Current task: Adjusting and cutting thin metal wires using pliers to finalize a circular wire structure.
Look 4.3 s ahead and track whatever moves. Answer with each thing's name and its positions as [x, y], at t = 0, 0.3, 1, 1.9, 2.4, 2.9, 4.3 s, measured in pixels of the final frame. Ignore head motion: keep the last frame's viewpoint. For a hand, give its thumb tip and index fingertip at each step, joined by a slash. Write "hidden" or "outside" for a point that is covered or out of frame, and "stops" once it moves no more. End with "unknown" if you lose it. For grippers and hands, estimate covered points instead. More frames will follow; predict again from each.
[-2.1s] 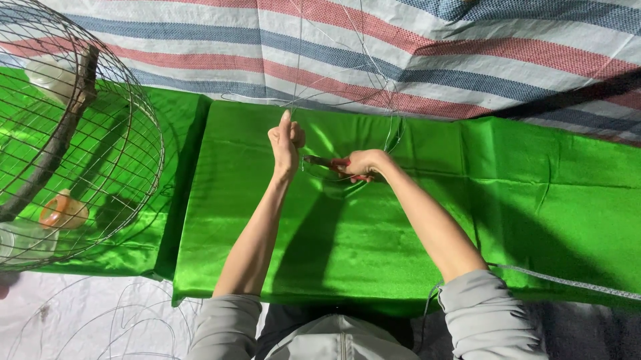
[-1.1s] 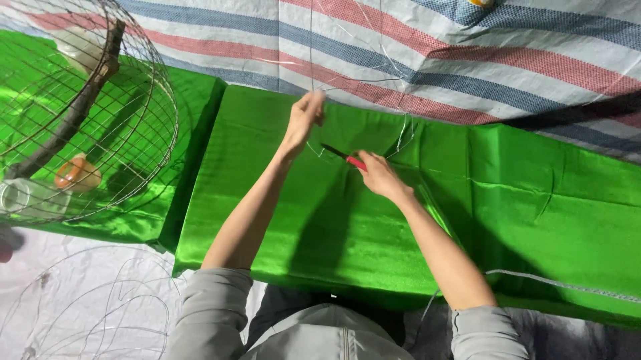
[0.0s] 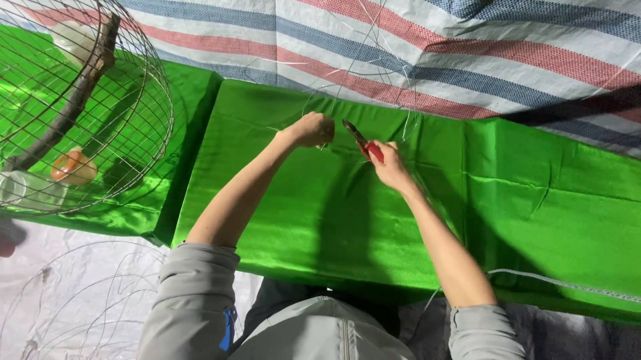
red-handled pliers: [368, 146] [363, 166] [353, 188] [354, 185] [356, 174] [355, 175] [349, 179]
left hand: [332, 142]/[332, 138] [335, 140]/[333, 139] [348, 128]/[347, 127] [349, 135]/[347, 132] stops
right hand: [368, 157]/[366, 151] [365, 174]/[364, 160] [351, 195]/[350, 189] [351, 194]/[351, 191] [352, 181]/[352, 182] [352, 185]/[354, 183] [346, 184]/[343, 188]

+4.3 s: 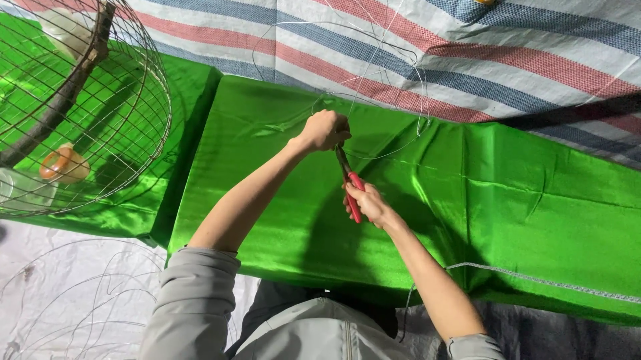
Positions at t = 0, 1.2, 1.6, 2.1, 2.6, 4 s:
red-handled pliers: [350, 180] [349, 182] [350, 182] [349, 181] [347, 176] [344, 161]
thin circular wire frame: [342, 83] [342, 88] [343, 88] [341, 81] [342, 79] [348, 66]
left hand: [348, 133]/[346, 134] [348, 137]/[345, 137] [347, 135]/[346, 135] [346, 131]/[343, 133] [345, 129]/[343, 130] [340, 115]/[338, 115]
right hand: [347, 184]/[343, 188] [347, 190]/[344, 191] [348, 191]/[345, 191] [346, 190]/[349, 185] [343, 183]/[342, 180] [338, 168]/[339, 164]

